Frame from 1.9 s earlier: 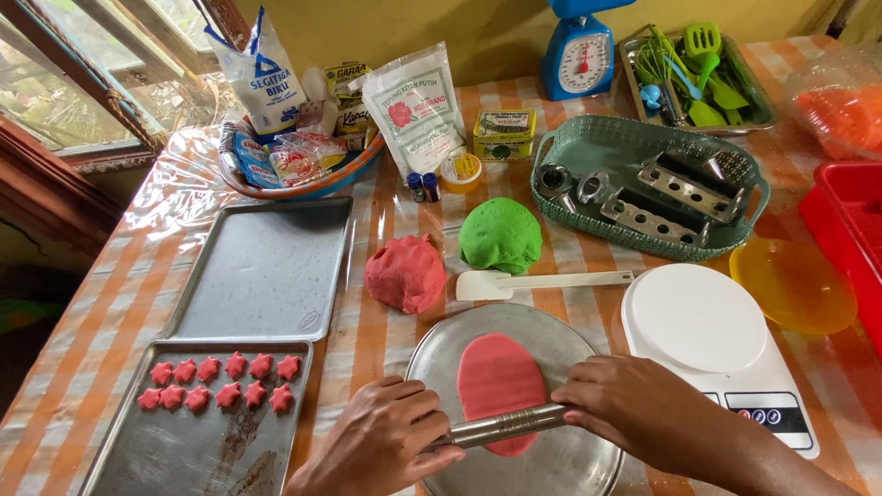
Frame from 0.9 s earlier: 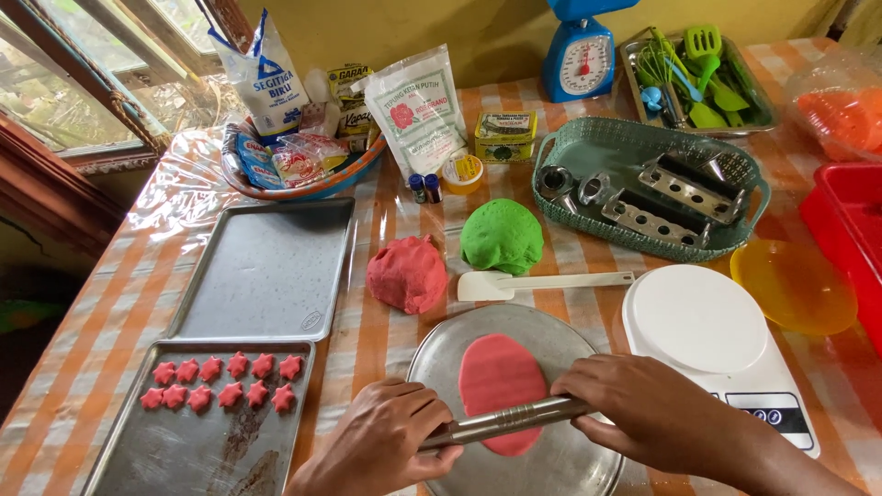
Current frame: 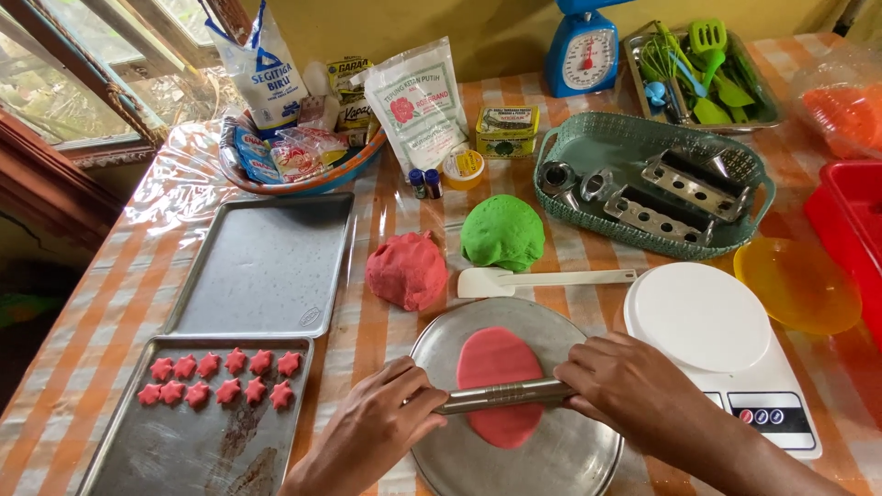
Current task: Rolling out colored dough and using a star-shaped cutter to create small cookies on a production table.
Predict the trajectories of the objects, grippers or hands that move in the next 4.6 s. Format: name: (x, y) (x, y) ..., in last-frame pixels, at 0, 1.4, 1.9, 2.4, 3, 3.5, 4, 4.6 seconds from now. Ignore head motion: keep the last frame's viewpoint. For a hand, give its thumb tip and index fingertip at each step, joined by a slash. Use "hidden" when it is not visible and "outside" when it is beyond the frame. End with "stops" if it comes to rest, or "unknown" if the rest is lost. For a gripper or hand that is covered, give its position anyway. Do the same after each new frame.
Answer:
steel rolling pin: (499, 395) (494, 372) (495, 371) (493, 363) (492, 350) (490, 345) (489, 338) (486, 323)
left hand: (444, 423)/(439, 404) (434, 397)/(438, 375) (436, 398)/(433, 373) (436, 393)/(427, 378) (427, 378)/(430, 352) (429, 370)/(437, 343) (419, 363)/(431, 329) (403, 356)/(426, 311)
right hand: (568, 407)/(570, 391) (592, 382)/(543, 345) (592, 374)/(552, 346) (572, 365)/(548, 341) (579, 355)/(550, 329) (590, 354)/(546, 321) (593, 333)/(549, 308) (572, 326)/(537, 289)

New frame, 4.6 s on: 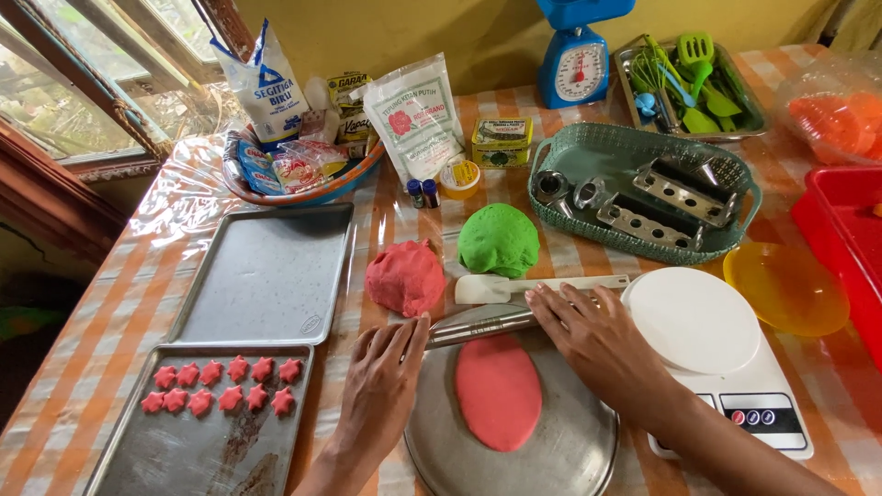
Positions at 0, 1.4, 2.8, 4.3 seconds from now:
steel rolling pin: (482, 328) (494, 391) (500, 417) (505, 454)
left hand: (401, 361)/(423, 316) (441, 421)/(429, 403) (457, 445)/(441, 422) (472, 487)/(441, 451)
right hand: (567, 330)/(532, 294) (566, 399)/(568, 389) (561, 429)/(563, 410) (564, 463)/(565, 443)

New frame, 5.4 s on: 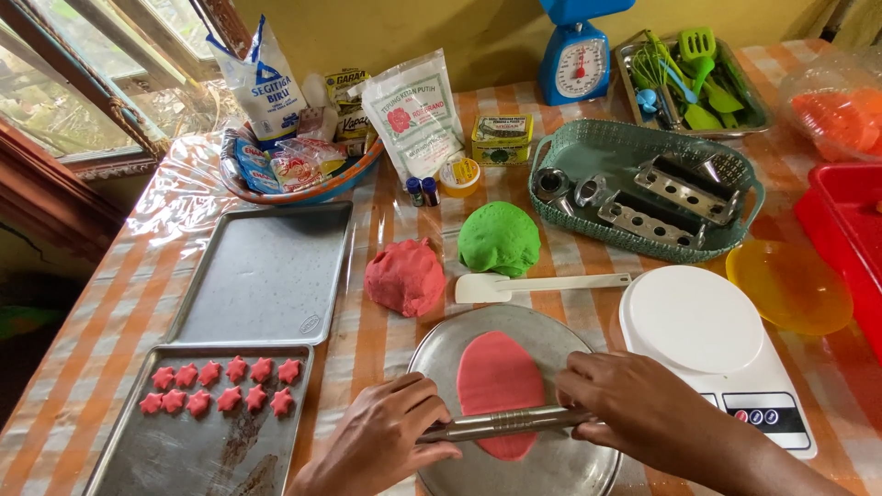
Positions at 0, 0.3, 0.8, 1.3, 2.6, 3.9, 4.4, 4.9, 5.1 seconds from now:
steel rolling pin: (504, 423) (504, 414) (501, 406) (498, 399) (495, 376) (492, 351) (489, 345) (484, 335) (488, 342)
left hand: (464, 458)/(443, 426) (458, 438)/(443, 424) (458, 434)/(448, 415) (452, 429)/(439, 407) (440, 403)/(435, 384) (436, 374)/(436, 348) (431, 371)/(431, 340) (428, 358)/(432, 329) (432, 369)/(431, 340)
right hand: (576, 436)/(573, 415) (570, 417)/(571, 411) (564, 414)/(564, 403) (561, 411)/(566, 395) (557, 384)/(558, 369) (576, 352)/(547, 327) (585, 338)/(549, 323) (572, 335)/(532, 307) (595, 338)/(540, 314)

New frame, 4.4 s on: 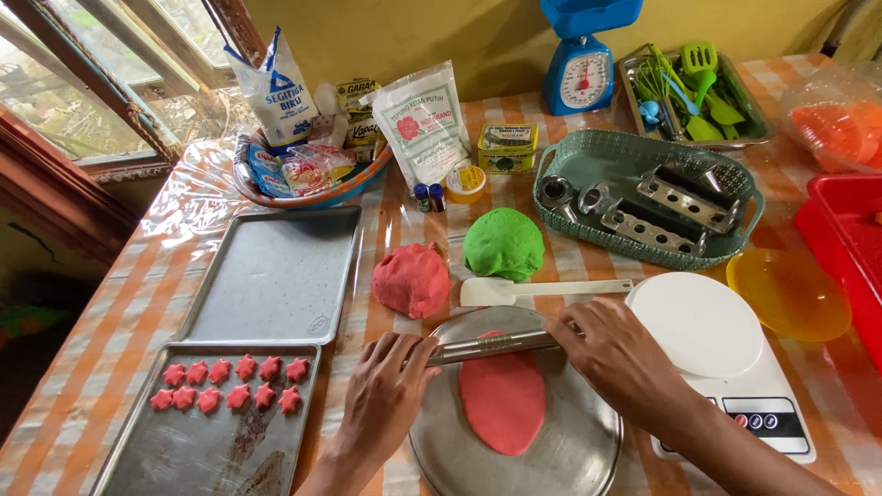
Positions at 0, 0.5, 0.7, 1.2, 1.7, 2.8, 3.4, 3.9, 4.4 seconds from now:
steel rolling pin: (492, 346) (487, 336) (491, 342) (496, 368) (496, 384) (503, 419) (504, 432) (508, 445) (514, 342)
left hand: (435, 371)/(436, 341) (433, 358)/(436, 329) (436, 369)/(435, 340) (443, 388)/(440, 359) (447, 414)/(435, 393) (462, 450)/(447, 421) (467, 465)/(447, 433) (470, 468)/(456, 438) (435, 380)/(426, 355)
right hand: (586, 341)/(551, 326) (573, 338)/(534, 310) (595, 340)/(541, 315) (558, 380)/(537, 342) (561, 395)/(546, 374) (568, 437)/(553, 411) (562, 444)/(558, 426) (582, 457)/(565, 437) (565, 401)/(561, 382)

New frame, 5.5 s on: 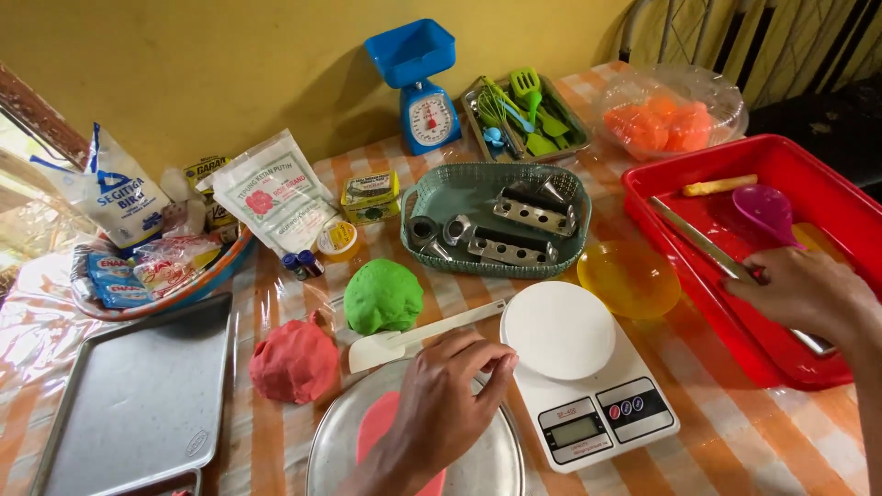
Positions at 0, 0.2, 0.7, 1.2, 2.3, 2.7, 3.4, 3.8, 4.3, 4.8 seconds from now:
steel rolling pin: (739, 274) (718, 282) hidden hidden hidden hidden hidden hidden hidden hidden
steel multi-hole cookie cutter with black handle: (513, 248) (513, 248) (513, 248) (456, 263) (393, 456) (392, 459) (394, 457) (400, 458) (404, 457) (407, 455)
left hand: (513, 358)/(509, 363) (493, 353)/(492, 359) (415, 335)/(420, 338) (356, 434)/(355, 423) (341, 470)/(346, 468) (341, 466)/(347, 467) (327, 480)/(345, 466) (335, 489)/(347, 461) (343, 484)/(349, 483) (342, 480)/(352, 483)
right hand: (721, 282)/(753, 300) (753, 301)/(723, 290) (518, 248)/(524, 221) (448, 280)/(439, 232) (367, 462)/(373, 393) (368, 466)/(375, 395) (361, 454)/(370, 391) (373, 444)/(381, 398) (381, 436)/(393, 409) (382, 433)/(401, 407)

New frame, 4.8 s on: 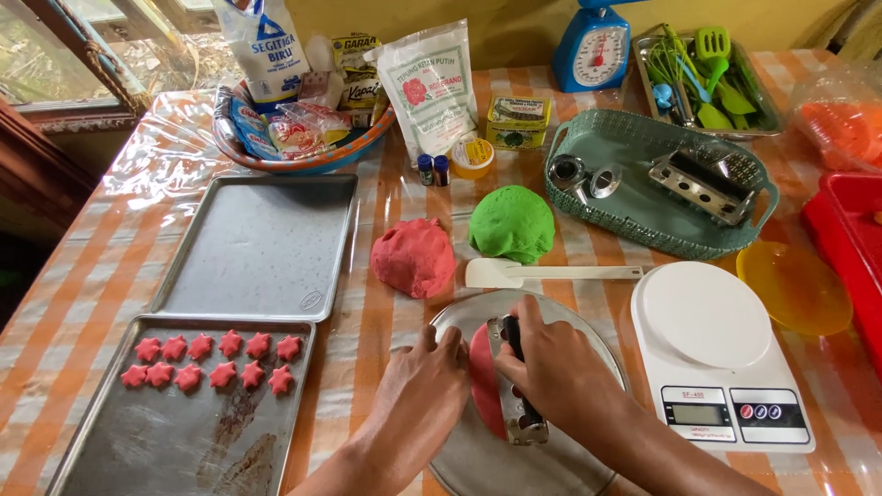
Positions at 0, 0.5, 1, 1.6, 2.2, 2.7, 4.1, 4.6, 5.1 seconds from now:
left hand: (442, 379)/(450, 385) (441, 381)/(448, 384) (439, 379)/(447, 386) (467, 441)/(454, 367) stops
right hand: (499, 351)/(522, 334) (499, 351)/(520, 336) (499, 350)/(521, 338) (491, 355)/(515, 335) (508, 348)/(519, 335) (515, 355)/(513, 328) (499, 355)/(523, 339) (502, 352)/(521, 340) (526, 353)/(524, 344)

